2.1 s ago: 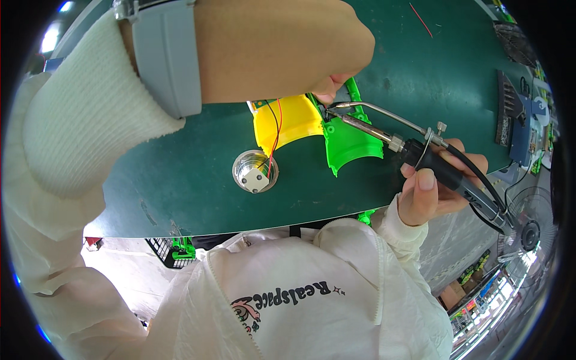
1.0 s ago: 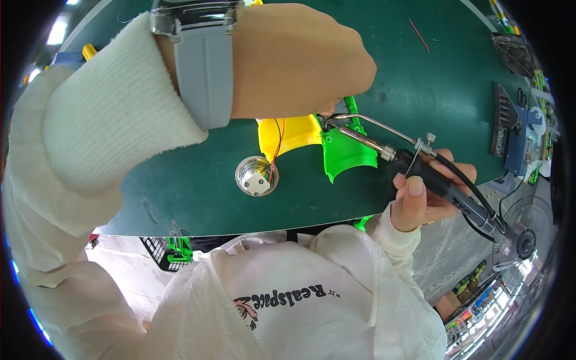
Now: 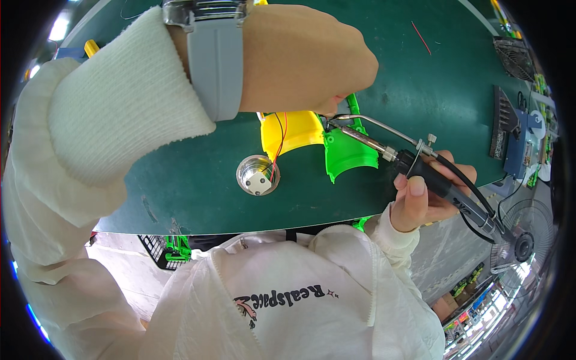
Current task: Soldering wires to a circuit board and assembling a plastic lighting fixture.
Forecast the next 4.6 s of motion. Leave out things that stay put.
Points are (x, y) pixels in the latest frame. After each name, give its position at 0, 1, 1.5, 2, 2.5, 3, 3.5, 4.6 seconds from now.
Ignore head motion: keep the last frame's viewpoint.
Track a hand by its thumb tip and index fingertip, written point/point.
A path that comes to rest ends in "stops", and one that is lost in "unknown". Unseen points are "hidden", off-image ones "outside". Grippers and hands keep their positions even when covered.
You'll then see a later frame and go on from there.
left hand: (325, 99)/(308, 89) (335, 103)/(315, 88) (332, 103)/(314, 87) (306, 98)/(313, 89) (310, 91)/(313, 85) (317, 94)/(318, 91) (313, 101)/(315, 90) (307, 98)/(307, 87)
right hand: (410, 178)/(435, 163) (413, 177)/(437, 163) (411, 175)/(435, 162) (418, 175)/(440, 164) (416, 172)/(438, 160) (416, 172)/(438, 160) (418, 171)/(441, 157) (420, 166)/(440, 151)

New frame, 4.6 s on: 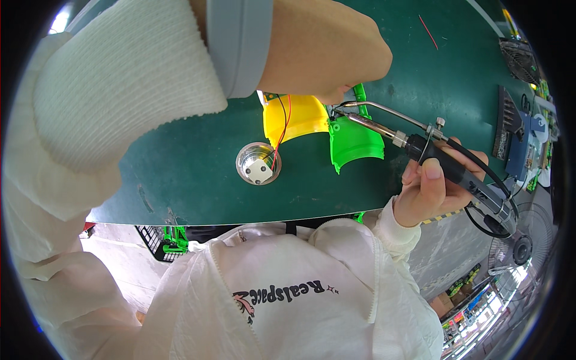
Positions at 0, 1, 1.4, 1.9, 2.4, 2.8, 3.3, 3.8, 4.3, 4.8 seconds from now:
black soldering iron with solder feed tube: (421, 149) (448, 177) (451, 155) (448, 172) (449, 176) (451, 179) (451, 178) (449, 170) (456, 158) (468, 158)
left hand: (310, 86)/(310, 74) (496, 172)/(449, 147) (489, 165)/(453, 143) (478, 155)/(442, 133) (476, 152)/(443, 130) (475, 146)/(443, 126) (490, 124)/(469, 109) (489, 122)/(469, 107) (493, 122)/(476, 108) (493, 119)/(478, 105)
right hand: (425, 160)/(445, 146) (469, 189)/(466, 162) (471, 172)/(457, 159) (473, 182)/(457, 169) (474, 186)/(460, 167) (478, 190)/(461, 169) (482, 193)/(459, 165) (480, 184)/(457, 159) (489, 172)/(462, 153) (501, 164)/(462, 148)

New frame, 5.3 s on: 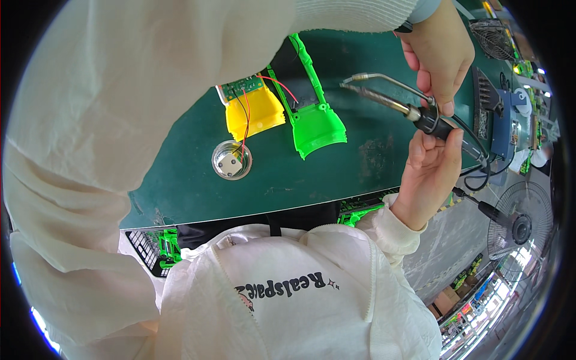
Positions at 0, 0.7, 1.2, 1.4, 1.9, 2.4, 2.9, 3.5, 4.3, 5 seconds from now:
black soldering iron with solder feed tube: (431, 121) (413, 138) (394, 135) (392, 133) (386, 129) (385, 129) (383, 129) (384, 124) stops
left hand: (449, 107)/(431, 95) (295, 89)/(283, 82) (295, 80)/(277, 66) (300, 86)/(285, 66) (292, 77)/(287, 62) (282, 73)/(282, 63) (283, 77)/(283, 65) (278, 80)/(280, 71) stops
right hand: (466, 132)/(431, 117) (430, 144)/(436, 122) (402, 143)/(422, 128) (397, 141)/(416, 127) (387, 132)/(404, 124) (385, 134)/(403, 125) (385, 130)/(401, 123) (386, 121)/(407, 119) (390, 117)/(408, 119) (389, 118)/(407, 119)

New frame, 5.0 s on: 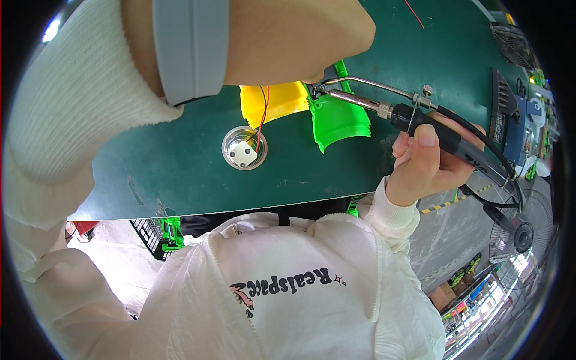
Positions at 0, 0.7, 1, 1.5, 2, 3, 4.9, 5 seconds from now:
black soldering iron with solder feed tube: (409, 120) (410, 118) (410, 118) (408, 117) (413, 122) (465, 138) (469, 134) (470, 134)
green lamp housing with solar panel: (333, 94) (333, 94) (333, 94) (333, 94) (333, 94) (331, 94) (309, 43) (313, 44)
yellow lamp housing with circuit board and wired reflector: (272, 92) (272, 92) (272, 92) (272, 92) (272, 92) (272, 92) (301, 68) (306, 72)
left hand: (300, 59)/(301, 51) (296, 59)/(298, 53) (295, 59)/(294, 53) (297, 57)/(297, 50) (301, 58)/(303, 50) (294, 60)/(317, 54) (248, 64)/(272, 29) (259, 69)/(281, 36)
right hand: (417, 115)/(432, 116) (418, 117)/(433, 116) (417, 118)/(434, 115) (417, 117)/(433, 114) (421, 125)/(436, 118) (476, 150)/(475, 142) (481, 146)/(474, 139) (482, 150)/(473, 142)

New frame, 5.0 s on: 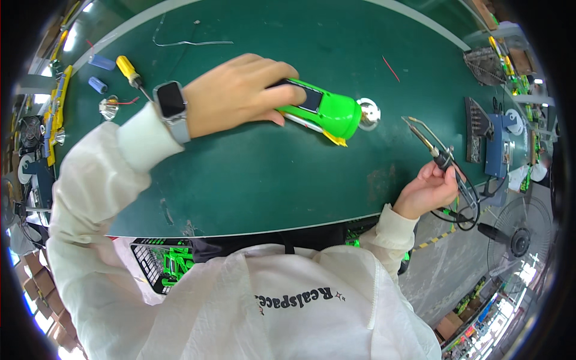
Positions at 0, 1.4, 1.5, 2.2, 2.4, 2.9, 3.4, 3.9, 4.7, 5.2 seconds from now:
black soldering iron with solder feed tube: (443, 159) (436, 165) (435, 164) (433, 148) (434, 147) (434, 146) (432, 147) (430, 145) (433, 148) (436, 147)
green lamp housing with solar panel: (319, 106) outside stops
yellow lamp housing with circuit board and wired reflector: (312, 126) outside stops
left hand: (279, 123)/(296, 100) outside outside outside unknown
right hand: (454, 169)/(446, 166) (446, 174)/(442, 166) (445, 173)/(442, 166) (443, 156)/(440, 154) (443, 155)/(440, 152) (445, 155)/(443, 152) (441, 153)/(439, 152) (441, 153)/(437, 151) (442, 156)/(441, 154) (446, 154)/(441, 154)

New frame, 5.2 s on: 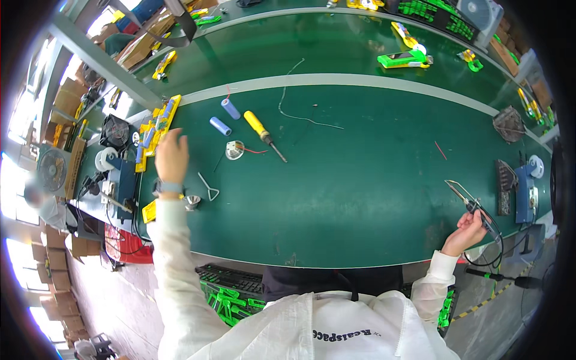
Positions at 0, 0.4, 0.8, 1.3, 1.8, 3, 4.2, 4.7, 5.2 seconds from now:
black soldering iron with solder feed tube: (472, 206) (471, 207) (471, 205) (473, 202) (476, 202) (478, 199) (488, 185) (509, 166) (508, 159)
yellow lamp housing with battery and reflector: (167, 114) (169, 111) (172, 112) (188, 94) (228, 107) (317, 196) stops
yellow lamp housing with circuit board and reflector: (151, 211) (151, 211) (151, 211) (151, 211) (151, 211) (177, 153) hidden hidden hidden
left hand: (184, 136)/(181, 130) (164, 130)/(161, 125) (161, 133)/(157, 129) (173, 127)/(168, 121) (201, 148)/(196, 140) (180, 162)/(159, 154) (284, 297)/(286, 295) (275, 317)/(272, 316) (266, 322)/(263, 319)
right hand: (480, 210)/(477, 211) (478, 209)/(475, 211) (478, 209)/(474, 210) (480, 206)/(474, 207) (484, 207)/(477, 208) (486, 202)/(477, 208) (494, 185)/(489, 192) (513, 167)/(508, 167) (511, 159)/(507, 162)

